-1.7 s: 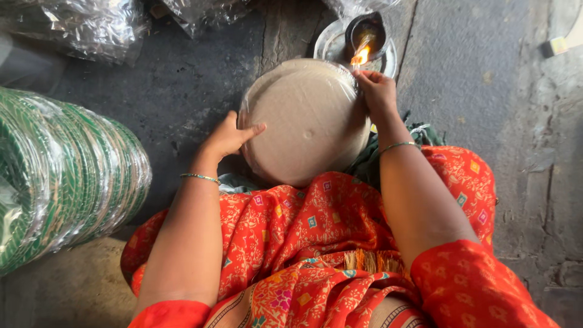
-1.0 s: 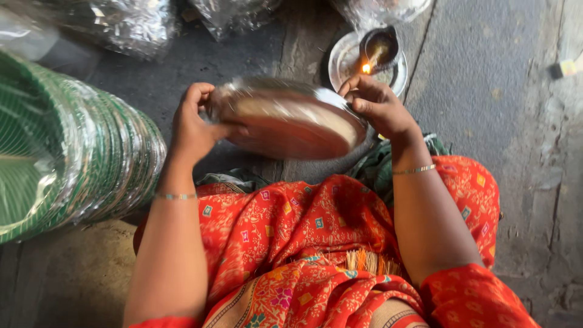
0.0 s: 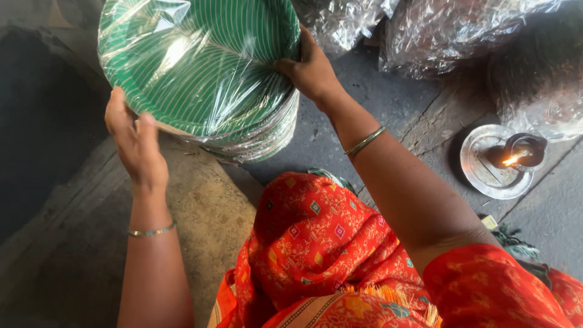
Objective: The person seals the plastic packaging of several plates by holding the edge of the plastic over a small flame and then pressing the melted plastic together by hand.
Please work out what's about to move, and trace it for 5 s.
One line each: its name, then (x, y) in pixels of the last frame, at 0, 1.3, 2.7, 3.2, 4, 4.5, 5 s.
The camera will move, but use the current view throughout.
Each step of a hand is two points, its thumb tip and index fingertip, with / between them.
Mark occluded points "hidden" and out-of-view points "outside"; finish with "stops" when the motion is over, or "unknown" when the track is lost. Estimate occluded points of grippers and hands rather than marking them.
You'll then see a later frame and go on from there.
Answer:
green leaf-print paper plate in plastic wrap: (199, 56) (227, 45) stops
green leaf-print paper plate in plastic wrap: hidden outside (452, 176) (400, 116) (396, 133) (430, 178) (482, 62)
left hand: (150, 116)/(122, 89) (396, 166)/(403, 153) (452, 86)/(453, 89) (309, 131)/(316, 136) (339, 156)/(327, 156) (370, 153)/(359, 147) (383, 69)/(390, 63)
right hand: (279, 63)/(293, 24) outside (519, 217)/(512, 195) (437, 195)/(437, 195) (416, 191)/(413, 201) (524, 223)/(509, 209) (493, 149)/(481, 154)

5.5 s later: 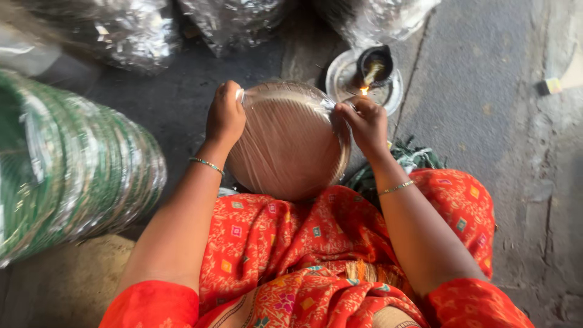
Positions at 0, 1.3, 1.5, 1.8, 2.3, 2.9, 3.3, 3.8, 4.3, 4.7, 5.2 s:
green leaf-print paper plate in plastic wrap: (288, 139) (289, 148) (289, 155) (297, 159) (317, 142) (303, 142) (278, 134) (252, 115) (251, 111) (262, 114) (268, 111)
left hand: (238, 96)/(236, 91) (244, 100)/(245, 99) (257, 108)/(254, 108) (229, 94)/(245, 104) (237, 109)/(258, 127) (275, 144)/(253, 131) (244, 122)/(225, 115) (257, 163)/(234, 132) (204, 160)/(186, 136) (213, 162)/(206, 163) (201, 149)/(202, 147)
right hand: (337, 109)/(345, 111) (323, 123)/(315, 116) (287, 114)/(287, 109) (266, 115)/(263, 109) (363, 91)/(361, 93) (360, 99)/(360, 104) (349, 106)/(349, 107) (332, 108)/(328, 101) (308, 156)/(311, 156) (318, 170)/(315, 164) (336, 149)/(342, 145)

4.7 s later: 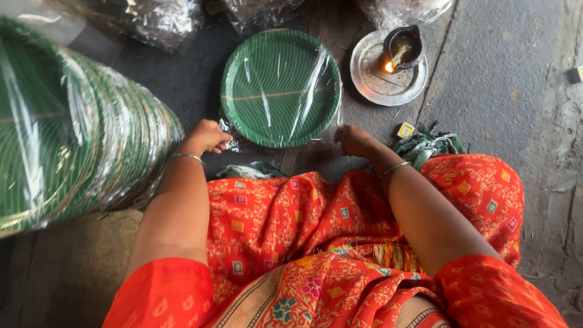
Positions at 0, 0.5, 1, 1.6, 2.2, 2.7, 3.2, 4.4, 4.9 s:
green leaf-print paper plate in plastic wrap: (281, 88) (288, 84) (307, 3) (310, 109) (328, 118) (303, 117) (307, 129) (314, 102) (314, 133)
left hand: (231, 138)/(223, 139) (221, 122)/(222, 120) (201, 41)/(204, 35) (250, 74)/(250, 73) (273, 84)/(271, 86) (233, 60)/(238, 65) (309, 94)/(306, 93) (274, 87)/(256, 81) (283, 146)/(259, 90)
right hand: (337, 148)/(334, 142) (360, 125)/(366, 120) (380, 53)/(374, 64) (374, 69)/(370, 71) (384, 76)/(396, 75) (365, 99)/(368, 65) (338, 98)/(331, 91) (382, 68)/(380, 72) (373, 117)/(365, 107)

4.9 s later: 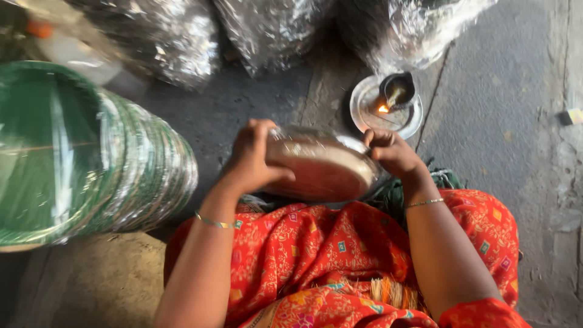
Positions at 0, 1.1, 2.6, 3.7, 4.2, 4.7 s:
green leaf-print paper plate in plastic wrap: (317, 166) (28, 162) stops
left hand: (289, 175)/(270, 126) (164, 299)/(131, 297) outside outside unknown
right hand: (370, 153)/(364, 145) (394, 199)/(404, 181) (316, 220)/(317, 217) (317, 216)/(321, 210) (320, 221)/(321, 223) (393, 47)/(384, 65)

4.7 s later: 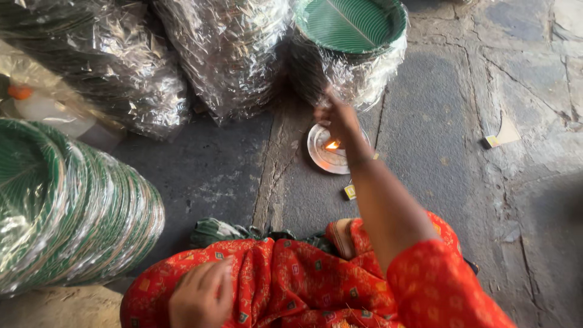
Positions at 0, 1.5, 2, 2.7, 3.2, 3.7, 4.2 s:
green leaf-print paper plate in plastic wrap: (350, 18) (237, 163) (238, 155) (237, 159) (258, 203) (244, 103) (271, 173)
left hand: (226, 270)/(227, 259) (178, 108)/(171, 114) (184, 246)/(174, 237) (202, 197)/(201, 203) (167, 199)/(162, 204) (195, 145)/(196, 143) (238, 124)/(235, 125)
right hand: (328, 94)/(324, 108) (316, 123)/(317, 119) (306, 198)/(307, 197) (281, 182)/(292, 191) (329, 145)/(330, 147) (302, 140)/(300, 148) (311, 146)/(313, 144)

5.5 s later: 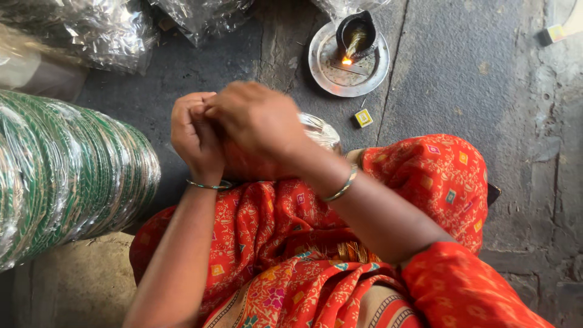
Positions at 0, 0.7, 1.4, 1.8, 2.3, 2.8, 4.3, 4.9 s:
green leaf-print paper plate in plastic wrap: (278, 146) (302, 108) (287, 114) (256, 120) (243, 88) (255, 88) (292, 113) (276, 118)
left hand: (197, 105)/(208, 107) (254, 132)/(236, 107) (248, 121)/(227, 104) (207, 120)/(198, 103) (238, 163)/(230, 128) (222, 148)/(216, 147) (233, 76)/(229, 79) (205, 72)/(206, 73)
right hand: (224, 115)/(224, 104) (371, 66)/(368, 69) (353, 70)/(353, 74) (324, 94)/(327, 89) (310, 94)/(306, 88) (327, 133)/(320, 125) (350, 75)/(352, 70) (337, 91)/(336, 74)

